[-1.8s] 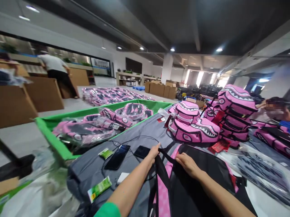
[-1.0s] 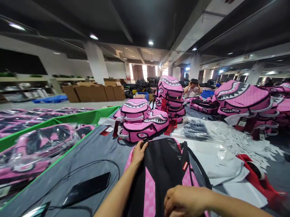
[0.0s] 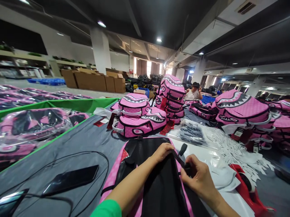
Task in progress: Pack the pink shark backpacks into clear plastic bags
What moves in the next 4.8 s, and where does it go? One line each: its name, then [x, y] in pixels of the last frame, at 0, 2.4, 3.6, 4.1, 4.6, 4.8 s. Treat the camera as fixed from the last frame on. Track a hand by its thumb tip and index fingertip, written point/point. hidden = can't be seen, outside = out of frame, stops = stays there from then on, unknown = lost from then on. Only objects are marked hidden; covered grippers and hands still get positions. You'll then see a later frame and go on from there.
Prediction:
pink shark backpack: [152, 184] [152, 185] [154, 179] [140, 156] [151, 188] [146, 183]
left hand: [173, 151]/[175, 151] [147, 169]/[143, 159] [158, 162]/[156, 152] unknown
right hand: [183, 167]/[188, 168] [157, 160]/[156, 156] [166, 146]/[162, 143] [137, 144]/[130, 143] [140, 177]/[136, 171] [143, 188]/[143, 183]

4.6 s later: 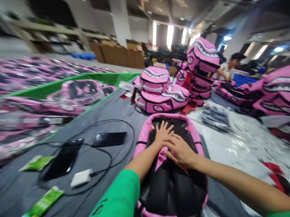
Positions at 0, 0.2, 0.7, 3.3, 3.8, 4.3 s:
pink shark backpack: [171, 162] [168, 157] [167, 149] [170, 156] [173, 153] [172, 150]
left hand: [173, 131]/[174, 125] [167, 128]/[169, 124] [176, 167]/[178, 165] [178, 153]/[179, 143] [184, 147]/[182, 136] [179, 143]/[180, 131]
right hand: [163, 151]/[159, 145] [165, 160]/[165, 156] [182, 136]/[175, 135] unknown

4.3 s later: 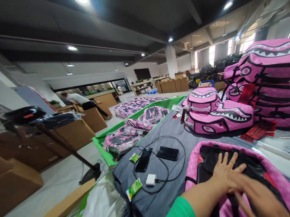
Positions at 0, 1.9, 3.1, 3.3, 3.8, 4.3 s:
pink shark backpack: [236, 190] [233, 188] outside stops
clear plastic bag: hidden outside [261, 208] [244, 204] [254, 190] [237, 194]
left hand: [248, 184]/[246, 164] [239, 188]/[238, 170] [213, 197]/[208, 178] [206, 178]/[210, 169] [205, 171]/[212, 169] [191, 189]/[198, 179]

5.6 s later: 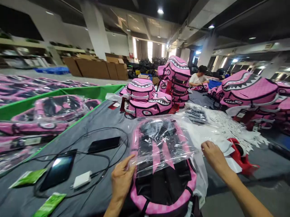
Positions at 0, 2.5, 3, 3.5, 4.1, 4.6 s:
clear plastic bag: [161, 145] hidden hidden [155, 150] [153, 152] [153, 152]

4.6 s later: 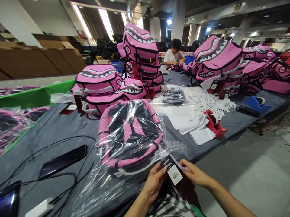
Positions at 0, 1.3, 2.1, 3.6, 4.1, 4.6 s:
clear plastic bag: [129, 148] [129, 148] [129, 145] [138, 125] [139, 131] [141, 137]
left hand: [168, 166]/[168, 163] [172, 168]/[166, 171] [180, 169]/[183, 169] [167, 133]/[170, 128] unknown
right hand: [179, 172]/[181, 170] [186, 161]/[189, 169] [187, 175]/[184, 179] [178, 129]/[174, 125] unknown

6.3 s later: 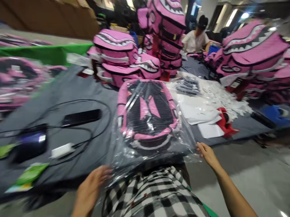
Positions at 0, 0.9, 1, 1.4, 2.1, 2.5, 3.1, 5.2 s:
clear plastic bag: [150, 128] [151, 125] [152, 125] [152, 122] [153, 122] [152, 120] [150, 121] [151, 119]
left hand: [108, 167]/[111, 170] [105, 173]/[104, 162] [108, 172]/[105, 165] [97, 163]/[106, 157] [103, 151]/[105, 151] [130, 141]/[123, 135] [153, 139]/[150, 141] [155, 136]/[151, 140]
right hand: [200, 145]/[200, 150] [200, 146]/[199, 141] [199, 147]/[199, 144] [201, 134]/[198, 137] [201, 132]/[197, 135] [195, 128]/[192, 132] [196, 129]/[193, 132] [215, 128]/[216, 136]

